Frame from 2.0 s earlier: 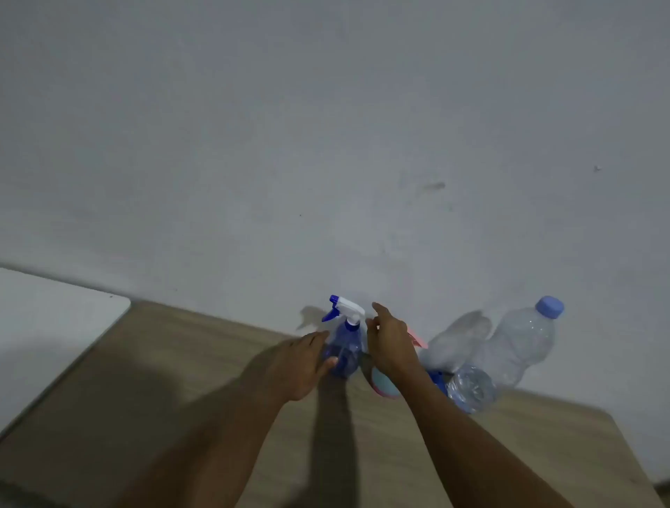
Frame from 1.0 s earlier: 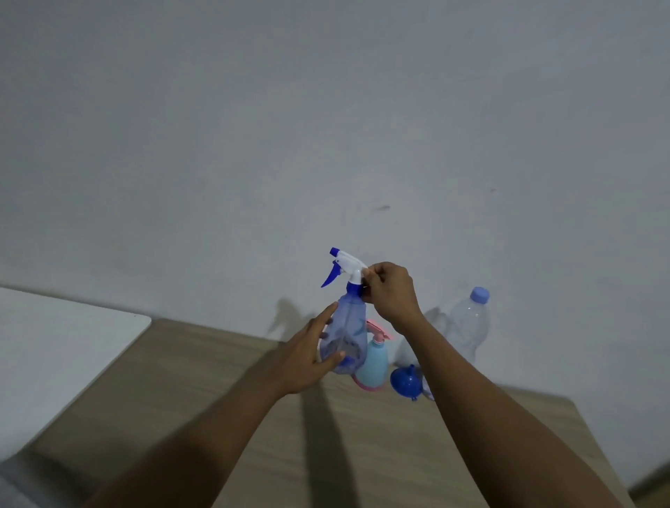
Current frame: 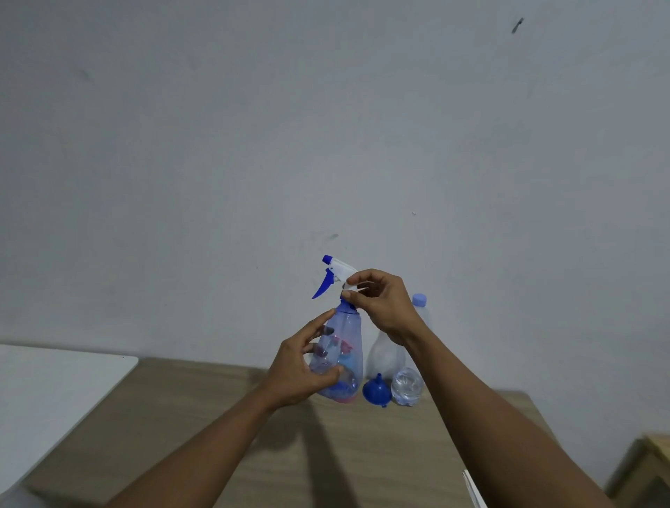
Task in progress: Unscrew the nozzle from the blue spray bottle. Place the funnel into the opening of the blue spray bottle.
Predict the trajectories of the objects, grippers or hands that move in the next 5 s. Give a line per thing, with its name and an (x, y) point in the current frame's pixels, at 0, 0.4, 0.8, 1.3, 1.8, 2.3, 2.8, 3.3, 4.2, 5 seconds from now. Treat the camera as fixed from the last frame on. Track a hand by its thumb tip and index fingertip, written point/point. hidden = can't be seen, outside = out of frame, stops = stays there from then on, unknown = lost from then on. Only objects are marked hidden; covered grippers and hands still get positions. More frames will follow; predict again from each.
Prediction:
translucent blue spray bottle body: (340, 352) (339, 355) (335, 356) (331, 355) (325, 406) (336, 447) (330, 448) (332, 453) (333, 449) (329, 454)
white and blue spray nozzle: (338, 272) (333, 273) (331, 273) (327, 276) (398, 280) (387, 440) (383, 446) stops
blue plastic funnel: (377, 392) (377, 392) (377, 392) (377, 392) (377, 392) (377, 392) (377, 392) (375, 387) (351, 373) (335, 400)
left hand: (344, 368)/(331, 313) (337, 368)/(326, 316) (335, 368)/(323, 315) (333, 369)/(321, 319) (329, 426)/(320, 376) (337, 474)/(325, 426) (335, 474)/(321, 422) (333, 462)/(317, 436) (336, 464)/(318, 432) (323, 466)/(315, 427)
right hand: (344, 295)/(345, 284) (342, 296)/(340, 281) (343, 298)/(338, 281) (339, 301)/(335, 283) (400, 300)/(401, 287) (399, 454)/(394, 440) (398, 444)/(397, 441) (388, 408)/(382, 411) (375, 384)/(368, 387) (360, 416)/(355, 418)

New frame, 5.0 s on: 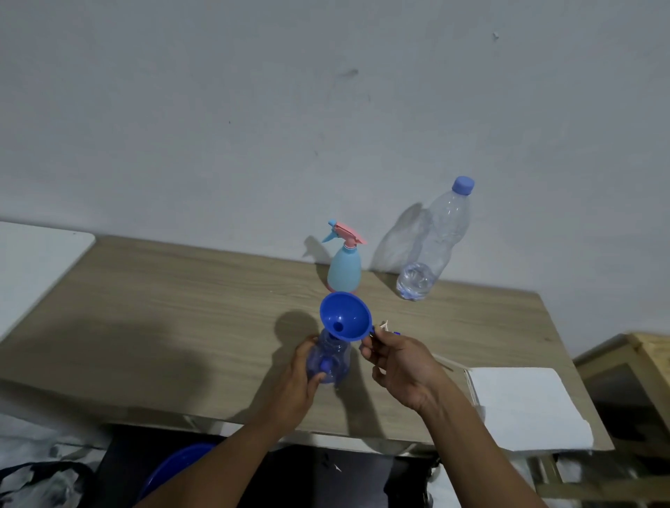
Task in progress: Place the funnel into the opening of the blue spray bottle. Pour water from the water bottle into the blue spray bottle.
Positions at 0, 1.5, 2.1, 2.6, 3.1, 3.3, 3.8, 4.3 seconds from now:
large clear water bottle: (437, 241) (437, 241) (474, 232) (475, 354) (469, 387) (464, 384) (457, 381) (456, 381)
light blue bottle cap: (463, 185) (463, 185) (516, 172) (524, 282) (511, 332) (501, 329) (546, 340) (550, 341)
left hand: (323, 372)/(314, 333) (446, 223)/(425, 199) (485, 217)/(473, 186) (492, 336)/(473, 293) (488, 378)/(470, 334) (528, 353)/(508, 302) (529, 337)/(522, 311) (516, 343)/(526, 311)
right hand: (373, 330)/(368, 334) (476, 215)/(477, 212) (512, 225)/(509, 212) (527, 350)/(520, 322) (493, 412)/(505, 345) (471, 416)/(482, 333) (457, 398)/(481, 334) (460, 402)/(479, 333)

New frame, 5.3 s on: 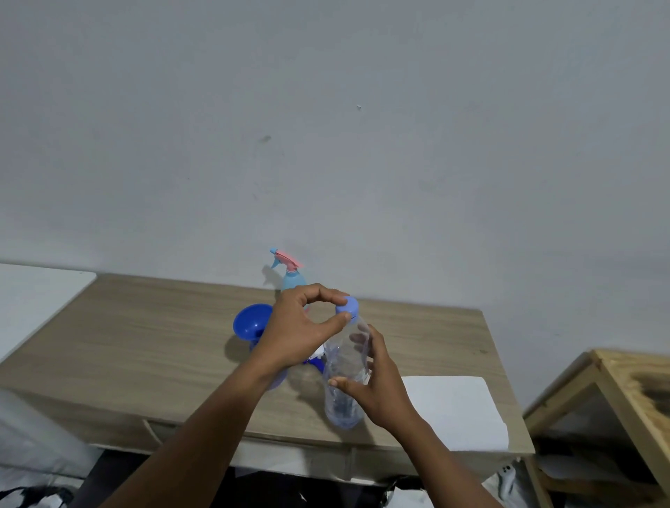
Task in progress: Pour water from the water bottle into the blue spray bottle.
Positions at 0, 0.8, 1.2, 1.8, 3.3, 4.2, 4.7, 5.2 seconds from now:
large clear water bottle: (347, 370) (342, 363) (330, 360) (307, 344) (328, 372) (332, 367) (330, 388) (345, 360)
light blue bottle cap: (348, 307) (259, 402) (250, 409) stops
left hand: (350, 314)/(347, 305) (263, 415)/(256, 407) (255, 415)/(244, 408) (253, 339)/(244, 300) (255, 339)/(251, 305) stops
right hand: (328, 380)/(357, 322) (323, 379)/(356, 333) (310, 370)/(347, 325) (288, 339)/(336, 281) (298, 368)/(289, 305) (301, 365)/(289, 304) (293, 381)/(293, 315) (325, 349)/(373, 299)

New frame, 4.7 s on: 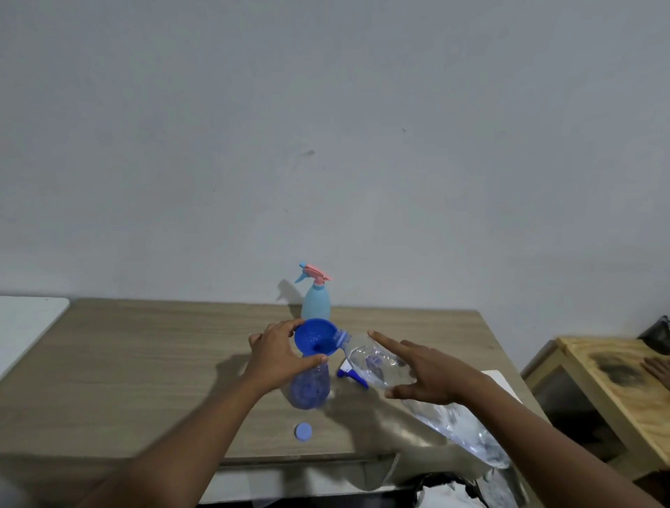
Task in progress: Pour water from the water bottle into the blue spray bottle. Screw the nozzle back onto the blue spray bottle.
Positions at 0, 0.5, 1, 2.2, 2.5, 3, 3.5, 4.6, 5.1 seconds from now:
translucent blue spray bottle body: (308, 384) (308, 384) (308, 384) (308, 384) (308, 384) (310, 385) (299, 376) (283, 374) (283, 375)
blue plastic funnel: (316, 338) (318, 337) (320, 337) (317, 337) (318, 337) (319, 337) (344, 315) (341, 400) (334, 398)
large clear water bottle: (421, 394) (426, 366) (424, 364) (428, 355) stops
left hand: (328, 355)/(307, 320) (330, 355)/(310, 321) (331, 355)/(312, 322) (330, 354)/(310, 320) (327, 361)/(302, 312) (317, 367)/(307, 353) (304, 366)/(299, 346) (289, 362)/(280, 346) (286, 363)/(279, 346)
right hand: (384, 392)/(372, 327) (410, 357)/(451, 307) (411, 365)/(459, 325) (340, 337)/(335, 325) (342, 340)/(335, 323) (339, 345)/(334, 326) (362, 330)/(363, 308) (349, 427)/(343, 428) (359, 354)/(357, 344)

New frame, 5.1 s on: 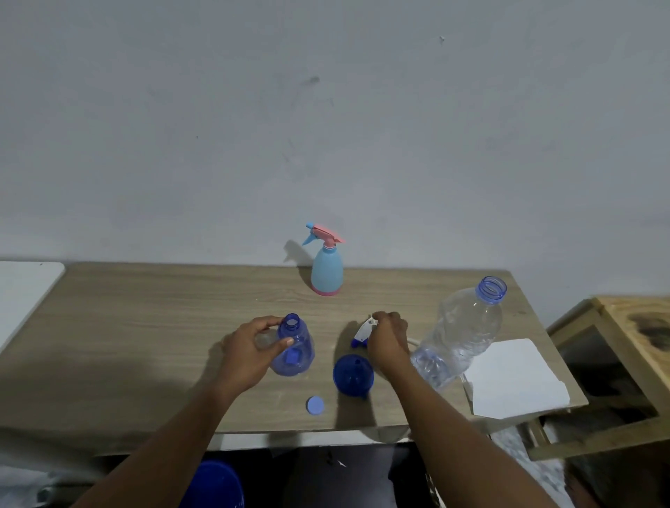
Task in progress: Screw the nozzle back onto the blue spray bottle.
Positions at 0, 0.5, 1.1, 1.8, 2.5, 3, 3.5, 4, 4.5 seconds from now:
translucent blue spray bottle body: (292, 347) (288, 344) (288, 349) (288, 349) (288, 350) (290, 349) (295, 340) (327, 311) (344, 322)
white and blue spray nozzle: (365, 331) (350, 303) (323, 212) (281, 299) (277, 303) (282, 306) (292, 268) (322, 209) (351, 202)
left hand: (293, 341)/(285, 322) (291, 343)/(285, 321) (289, 344)/(284, 324) (289, 344)/(283, 319) (282, 362)/(285, 326) (282, 364)/(286, 331) (299, 341)/(292, 315) (326, 325)/(312, 265) (341, 328)/(326, 258)
right hand: (375, 327)/(373, 315) (367, 303)/(361, 288) (330, 240)/(346, 203) (298, 316)/(294, 289) (296, 321)/(292, 294) (297, 327)/(294, 305) (303, 295)/(298, 289) (337, 234)/(350, 211) (352, 225)/(364, 196)

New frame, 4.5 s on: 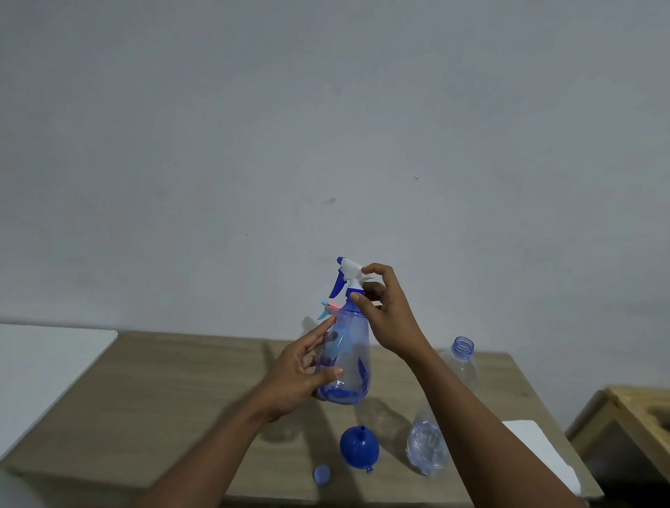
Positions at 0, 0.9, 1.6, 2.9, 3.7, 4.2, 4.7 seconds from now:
white and blue spray nozzle: (351, 274) (365, 267) stops
right hand: (353, 292)/(362, 273) (359, 299)/(353, 280) (369, 296)/(354, 284) (367, 291)/(348, 280) (359, 289)/(346, 274) (360, 294)/(343, 277) (362, 300)/(344, 275)

